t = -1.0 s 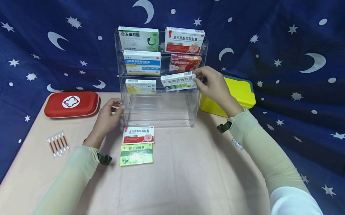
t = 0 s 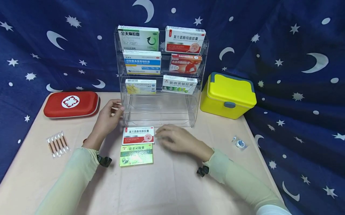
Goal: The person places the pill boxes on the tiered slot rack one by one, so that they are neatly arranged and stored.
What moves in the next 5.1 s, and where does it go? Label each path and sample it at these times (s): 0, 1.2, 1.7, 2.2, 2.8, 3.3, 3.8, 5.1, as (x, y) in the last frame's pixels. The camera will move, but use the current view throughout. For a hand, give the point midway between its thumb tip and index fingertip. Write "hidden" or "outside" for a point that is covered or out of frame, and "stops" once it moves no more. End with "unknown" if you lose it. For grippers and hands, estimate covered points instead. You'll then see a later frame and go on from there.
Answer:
yellow-green pill box: (136, 155) (138, 160) (138, 160) (139, 155) (138, 157) (142, 152) (147, 101) (140, 103)
right hand: (161, 139) (152, 160) (153, 154) (153, 151) (155, 155) (158, 149) (165, 101) (153, 120)

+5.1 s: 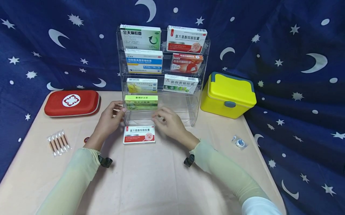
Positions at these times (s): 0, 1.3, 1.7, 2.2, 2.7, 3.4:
white and red pill box: (139, 134) (142, 141) (142, 138) (143, 138) (143, 141) (175, 103)
right hand: (155, 119) (157, 136) (156, 135) (158, 136) (159, 142) (193, 102)

